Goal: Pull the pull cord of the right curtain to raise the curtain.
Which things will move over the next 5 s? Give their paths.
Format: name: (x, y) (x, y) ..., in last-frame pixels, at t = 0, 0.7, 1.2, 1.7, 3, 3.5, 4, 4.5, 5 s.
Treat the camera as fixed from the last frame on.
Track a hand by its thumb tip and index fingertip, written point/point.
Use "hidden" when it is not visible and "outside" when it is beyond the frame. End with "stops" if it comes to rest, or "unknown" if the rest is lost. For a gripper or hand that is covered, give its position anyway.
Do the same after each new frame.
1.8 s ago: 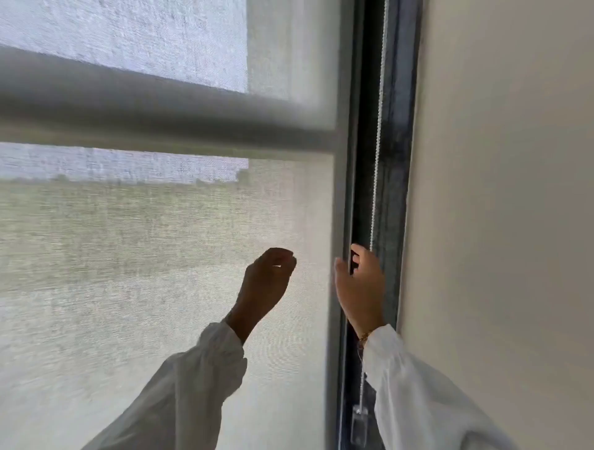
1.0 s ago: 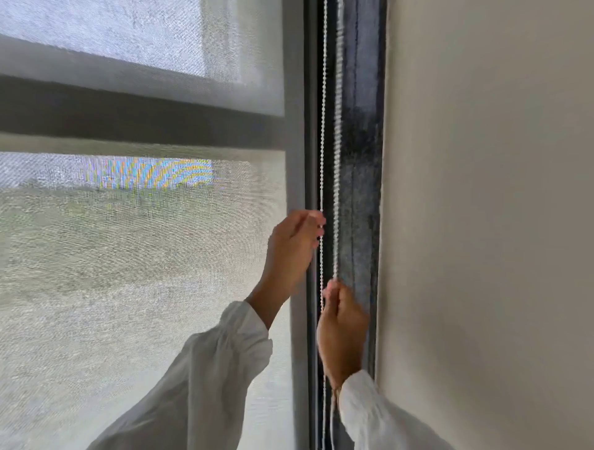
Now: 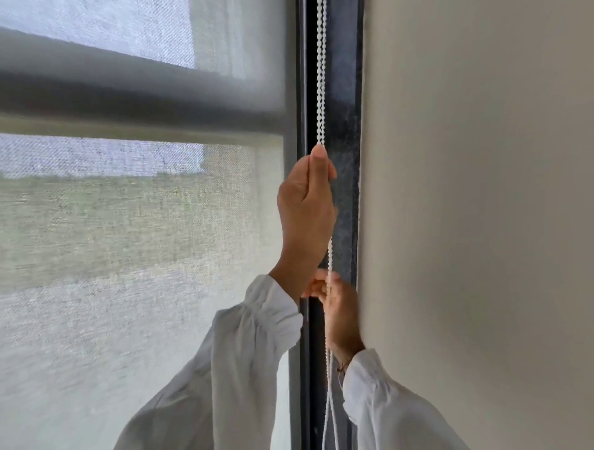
white beaded pull cord: (330, 243) (476, 383) hidden hidden (279, 230) (294, 234) (325, 96) (285, 229) (272, 209)
gray fabric roller blind: (148, 223) outside hidden hidden (34, 230) (36, 240) (38, 210) (50, 211) (38, 201)
left hand: (319, 149)/(335, 181) (429, 426)/outside unknown
right hand: (328, 269)/(298, 280) outside unknown

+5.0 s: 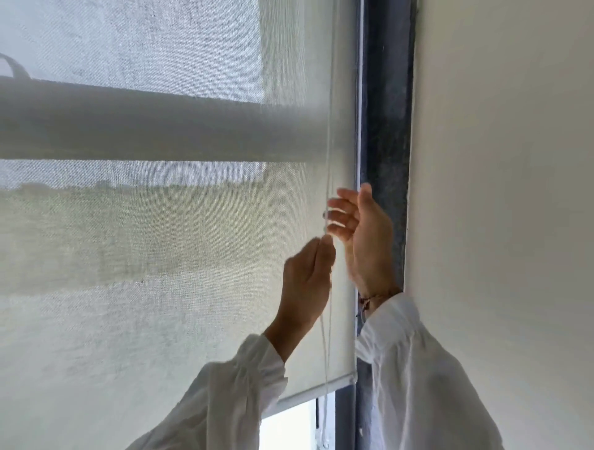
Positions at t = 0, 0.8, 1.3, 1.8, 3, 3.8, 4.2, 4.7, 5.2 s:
white beaded pull cord: (327, 223) (351, 204) (355, 224) (347, 228) (355, 253) (360, 234) (387, 184) (374, 206) (363, 207)
gray fabric roller blind: (176, 213) (185, 182) (181, 182) (182, 167) (183, 144) (165, 109) (174, 83) (175, 78) (157, 32)
left hand: (329, 236)/(334, 267) (314, 163)/(348, 168) (329, 107)/(342, 145) (352, 265)/(346, 300) (347, 152)/(361, 188) (359, 262)/(374, 293) (322, 157)/(351, 160) (365, 64)/(386, 93) (363, 223)/(376, 252)
right hand: (363, 187)/(333, 192) (348, 217)/(331, 233) (370, 236)/(327, 260) (381, 141)/(351, 149) (384, 227)/(341, 235) (379, 96)/(356, 118) (385, 193)/(364, 209) (371, 219)/(352, 229) (400, 113)/(384, 110)

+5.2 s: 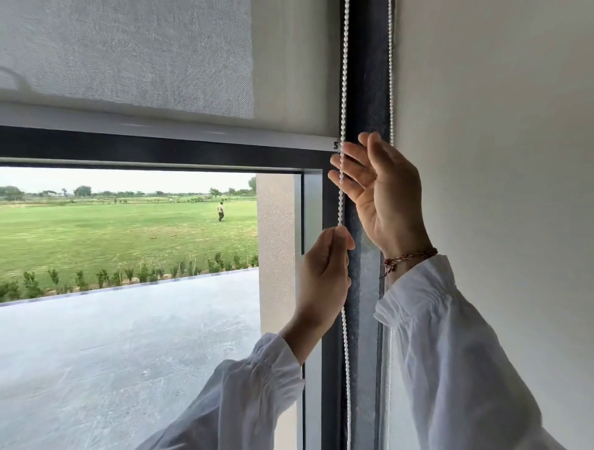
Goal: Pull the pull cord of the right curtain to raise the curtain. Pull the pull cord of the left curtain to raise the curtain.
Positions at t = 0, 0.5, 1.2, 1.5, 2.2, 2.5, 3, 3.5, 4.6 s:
white beaded pull cord: (341, 215) (346, 210) (332, 208) (325, 206) (370, 162) hidden hidden hidden hidden
gray fabric roller blind: (170, 70) (158, 63) (158, 63) (158, 63) (158, 63) (158, 63) (158, 63) hidden hidden
left hand: (341, 228)/(352, 253) (345, 225)/(356, 247) (329, 223)/(343, 245) (324, 222)/(337, 242) (210, 203)/(220, 194) outside unknown
right hand: (370, 138)/(357, 135) (347, 126)/(333, 119) (331, 133)/(322, 126) (325, 134)/(316, 127) (254, 168)/(264, 154) outside unknown

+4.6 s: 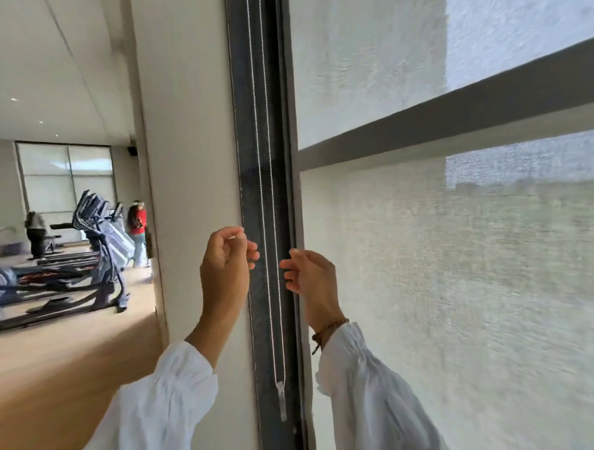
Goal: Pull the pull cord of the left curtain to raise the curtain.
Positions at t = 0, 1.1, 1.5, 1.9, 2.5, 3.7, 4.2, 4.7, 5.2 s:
white beaded pull cord: (268, 204) (230, 205) (215, 204) (185, 189) (167, 221) (132, 233) (122, 244) (63, 200) outside
gray fabric roller blind: (445, 223) (445, 223) (445, 223) (445, 205) (443, 198) (389, 240) (386, 264) (372, 242) (332, 251)
left hand: (239, 235)/(247, 231) (238, 204)/(244, 196) (267, 199)/(274, 198) (207, 194)/(208, 222) (202, 270)/(193, 302) (141, 185)/(138, 202) (146, 266)/(142, 284) (102, 201)/(111, 196) (25, 184)/(4, 206)
right hand: (290, 253)/(283, 259) (241, 226)/(241, 245) (230, 225)/(238, 246) (247, 219)/(252, 213) (184, 149)/(189, 161) (168, 239)/(173, 245) (138, 162)/(133, 178) (86, 203)/(86, 217) (24, 264)/(43, 290)

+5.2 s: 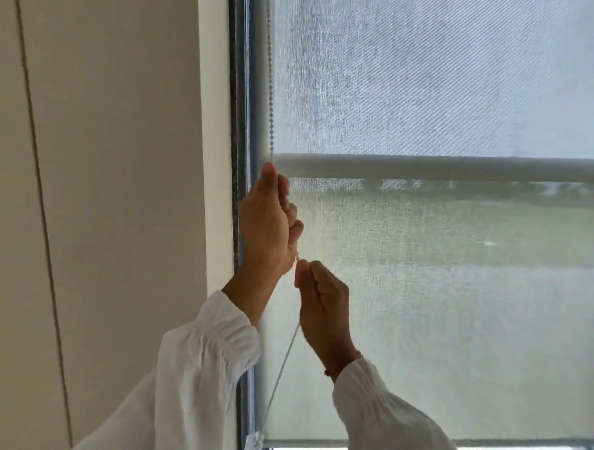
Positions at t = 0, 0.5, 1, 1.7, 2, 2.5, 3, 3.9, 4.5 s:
white beaded pull cord: (293, 249) (273, 226) (276, 154) (240, 163) (256, 192) (265, 160) (247, 153) (250, 214) (247, 217)
gray fabric roller blind: (425, 221) (403, 208) (396, 195) (384, 172) (384, 172) (381, 168) (375, 169) (370, 160) (374, 148)
left hand: (272, 161)/(293, 190) (279, 266)/(288, 295) (234, 192)/(269, 203) (241, 162)/(251, 190) (259, 232)/(263, 256) (260, 233)/(271, 266) (254, 155)/(258, 171) (244, 222)/(252, 249) (243, 143)/(244, 164)
right hand: (300, 260)/(297, 290) (278, 152)/(275, 156) (281, 157)/(262, 190) (294, 205)/(272, 214) (268, 148)/(268, 138) (263, 167)/(254, 163) (247, 228)/(242, 244) (260, 148)/(241, 159) (251, 248)/(233, 255)

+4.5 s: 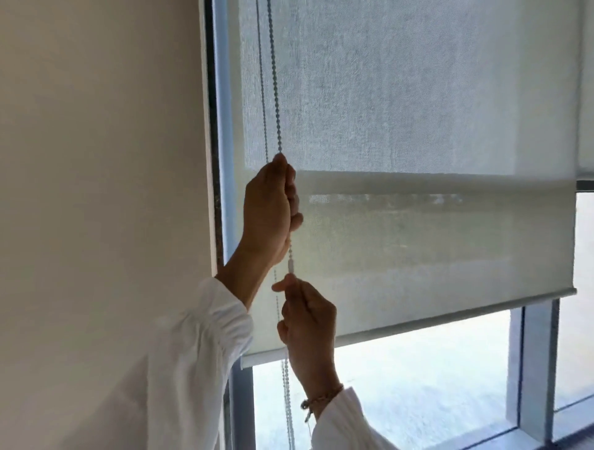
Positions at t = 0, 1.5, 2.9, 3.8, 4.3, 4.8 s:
white beaded pull cord: (290, 246) (300, 247) (293, 189) (311, 255) (319, 190) (321, 193)
gray fabric roller blind: (407, 165) (396, 145) (403, 110) (407, 94) stops
left hand: (282, 158)/(295, 182) (283, 170)/(300, 198) (295, 188)/(308, 220) (309, 271)/(309, 306) (317, 299)/(326, 334) (281, 209)/(314, 205)
right hand: (285, 282)/(270, 294) (307, 247)/(300, 244) (302, 280)/(295, 300) (315, 156)/(301, 159) (317, 204)/(306, 207) (318, 204)/(304, 207)

